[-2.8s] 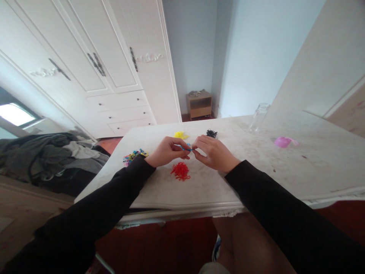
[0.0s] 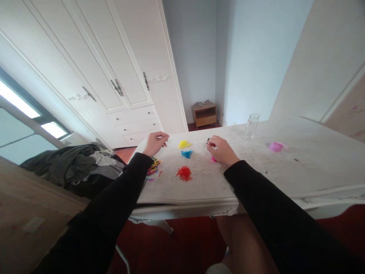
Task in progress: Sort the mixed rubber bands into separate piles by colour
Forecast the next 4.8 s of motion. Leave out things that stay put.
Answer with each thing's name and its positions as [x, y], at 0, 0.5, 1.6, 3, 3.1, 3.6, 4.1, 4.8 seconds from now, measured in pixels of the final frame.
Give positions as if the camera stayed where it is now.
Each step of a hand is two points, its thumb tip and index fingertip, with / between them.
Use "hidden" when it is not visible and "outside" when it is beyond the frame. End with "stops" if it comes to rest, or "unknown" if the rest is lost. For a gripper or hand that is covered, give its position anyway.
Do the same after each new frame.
pink rubber band: hidden hidden hidden [159, 172] [161, 169] [166, 159] [175, 152] [192, 146]
left hand: [170, 137]/[168, 139] [155, 166]/[155, 163] [154, 160]/[151, 156] [161, 178]/[157, 171] [159, 173]/[158, 170] [167, 161]/[167, 159] [173, 151]/[174, 152] [194, 146]/[191, 145]
right hand: [209, 145]/[211, 149] [210, 145]/[214, 150] [210, 146]/[215, 151] [210, 148]/[213, 153] [210, 148]/[214, 153] [211, 147]/[215, 152] [212, 144]/[216, 149] [197, 147]/[197, 144]

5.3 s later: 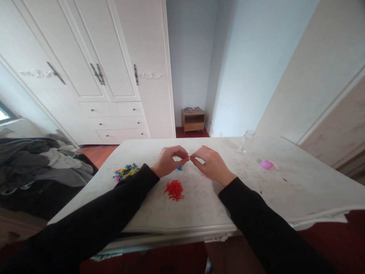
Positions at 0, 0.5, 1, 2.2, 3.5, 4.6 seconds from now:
left hand: [190, 159]/[188, 157] [190, 158]/[189, 159] [191, 160]/[192, 160] [191, 161]/[190, 163] [171, 148]/[171, 151] [172, 149]/[172, 151]
right hand: [191, 159]/[191, 161] [195, 157]/[195, 163] [196, 160]/[197, 165] [213, 162]/[213, 163] [224, 149]/[226, 152] [224, 150]/[226, 155]

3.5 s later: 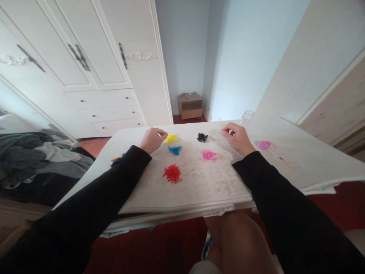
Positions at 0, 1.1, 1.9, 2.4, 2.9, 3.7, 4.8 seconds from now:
left hand: [166, 135]/[168, 137] [168, 136]/[169, 138] [168, 136]/[169, 138] [169, 137]/[169, 139] [169, 137]/[170, 140] [171, 137]/[170, 140] [139, 162]/[136, 162]
right hand: [221, 132]/[223, 135] [221, 133]/[223, 138] [220, 133]/[223, 139] [219, 134]/[221, 140] [219, 136]/[221, 141] [218, 137]/[220, 143] [215, 139]/[218, 147]

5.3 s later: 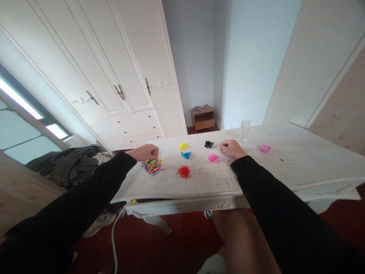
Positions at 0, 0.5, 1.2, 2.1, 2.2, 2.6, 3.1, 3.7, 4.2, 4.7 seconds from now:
left hand: [158, 159]/[154, 158] [156, 161]/[155, 162] [154, 160]/[154, 161] [185, 147]/[185, 146] [188, 146]/[189, 145] [188, 147]/[191, 148] [186, 145]/[188, 145] [190, 147]/[189, 145] [191, 148]/[189, 147] [185, 140]/[182, 140]
right hand: [219, 145]/[222, 152] [219, 145]/[223, 152] [219, 145]/[222, 152] [219, 145]/[223, 152] [220, 145]/[223, 151] [192, 146]/[192, 148] [183, 154]/[186, 155] [188, 149]/[191, 146] [191, 145]/[192, 146] [190, 152]/[190, 154]

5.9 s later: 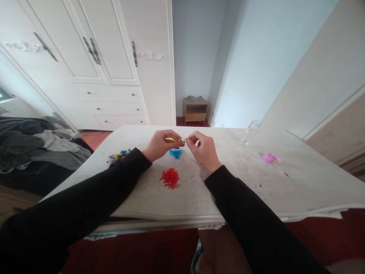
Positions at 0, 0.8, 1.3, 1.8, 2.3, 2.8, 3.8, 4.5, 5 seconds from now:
left hand: [186, 145]/[180, 141] [181, 140]/[176, 138] [173, 137]/[168, 134] [172, 134]/[170, 133] [176, 147]/[177, 136] [179, 145]/[182, 140] [180, 152]/[181, 152] [182, 161]/[186, 156] [181, 156]/[182, 154]
right hand: [186, 140]/[187, 143] [211, 136]/[212, 136] [212, 137]/[213, 134] [213, 139]/[212, 136] [212, 139]/[211, 137] [211, 139]/[211, 138] [210, 140]/[210, 140] [209, 142]/[209, 143] [208, 142]/[208, 143]

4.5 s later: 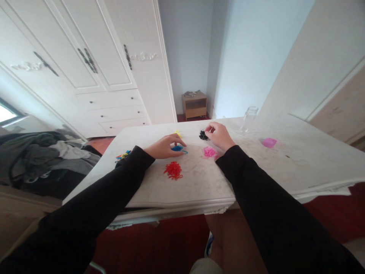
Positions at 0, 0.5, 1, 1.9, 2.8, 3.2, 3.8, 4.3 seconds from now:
small bunch of red and yellow rubber bands: hidden hidden hidden hidden hidden [145, 146] [182, 136] [184, 138]
left hand: [183, 154]/[187, 149] [181, 149]/[182, 148] [175, 161]/[181, 149] [138, 155]/[137, 155] [133, 154]/[132, 152] [147, 148]/[144, 149] [184, 137]/[183, 137] [184, 142]/[183, 140]
right hand: [207, 133]/[207, 134] [207, 134]/[207, 134] [207, 134]/[206, 135] [207, 134]/[205, 135] [207, 136]/[206, 137] [207, 135]/[205, 136] [194, 136]/[195, 136] [184, 140]/[183, 141]

